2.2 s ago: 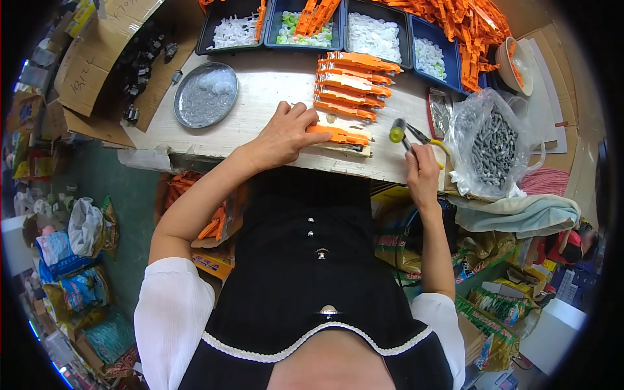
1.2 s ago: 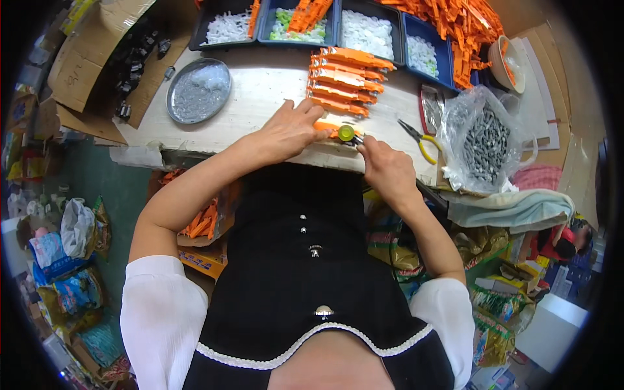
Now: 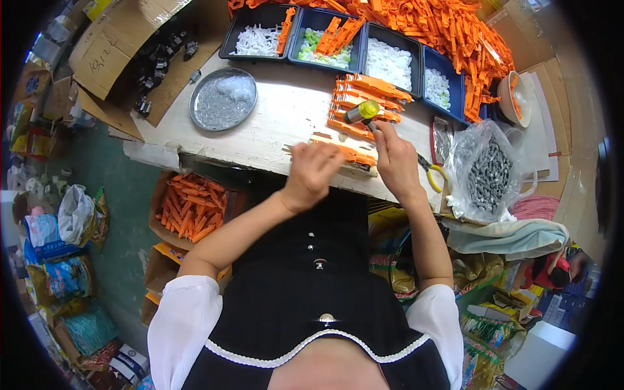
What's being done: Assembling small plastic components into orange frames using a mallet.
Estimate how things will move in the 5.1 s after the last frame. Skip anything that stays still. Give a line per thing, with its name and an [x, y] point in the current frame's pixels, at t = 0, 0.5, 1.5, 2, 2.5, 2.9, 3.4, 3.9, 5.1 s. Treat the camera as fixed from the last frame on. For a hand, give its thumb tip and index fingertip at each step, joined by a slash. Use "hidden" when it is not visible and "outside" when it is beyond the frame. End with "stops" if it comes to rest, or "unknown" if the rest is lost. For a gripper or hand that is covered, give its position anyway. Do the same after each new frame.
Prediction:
yellow-tipped mallet: [386, 136] [363, 156] [419, 180] stops
orange plastic frame assembly: [349, 154] [334, 148] [389, 98] [376, 87] stops
orange plastic frame: [327, 36] [327, 36] [327, 36] [328, 48] [354, 57] [339, 150] [325, 149] [336, 150] [347, 156]
small metal bracket: [195, 75] [195, 75] [195, 75] [195, 75] [196, 78] [171, 110] [303, 142] [322, 144] [318, 149]
left hand: [329, 167]/[342, 153] [341, 186]/[353, 173] [369, 102]/[379, 98] [193, 92]/[192, 85] [197, 82]/[199, 75] [179, 112]/[173, 103] [297, 133]/[301, 128] [324, 141]/[320, 136] [317, 130]/[315, 123]
right hand: [374, 134]/[373, 128] [351, 144]/[353, 138] [409, 95]/[407, 87] [331, 43]/[328, 40] [377, 61]/[370, 58] [354, 151]/[351, 142] [327, 165]/[325, 139] [340, 152]/[343, 146] [372, 145]/[374, 140]

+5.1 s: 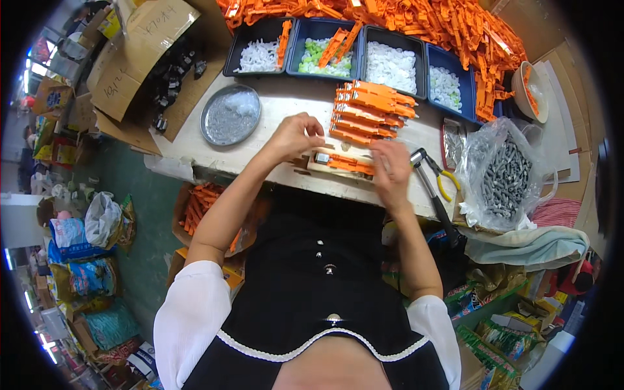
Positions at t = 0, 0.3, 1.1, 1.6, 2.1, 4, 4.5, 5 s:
small green plastic piece: hidden hidden [324, 51] [342, 133] [343, 168] [339, 163] [330, 144] [331, 151]
tiny metal spring: hidden hidden hidden [446, 134] [354, 164] [343, 163] hidden hidden
left hand: [321, 139]/[320, 133] [321, 69]/[317, 65] [329, 52]/[324, 49] [339, 131]/[345, 124] [341, 171]/[345, 157] [336, 166]/[343, 156] [327, 146]/[329, 142] [330, 150]/[332, 144]
right hand: [375, 153]/[376, 148] [455, 148]/[457, 145] [457, 150]/[457, 148] [447, 142]/[445, 143] [359, 164]/[356, 161] [347, 165]/[348, 162] [349, 158]/[349, 156] [348, 162]/[344, 157]

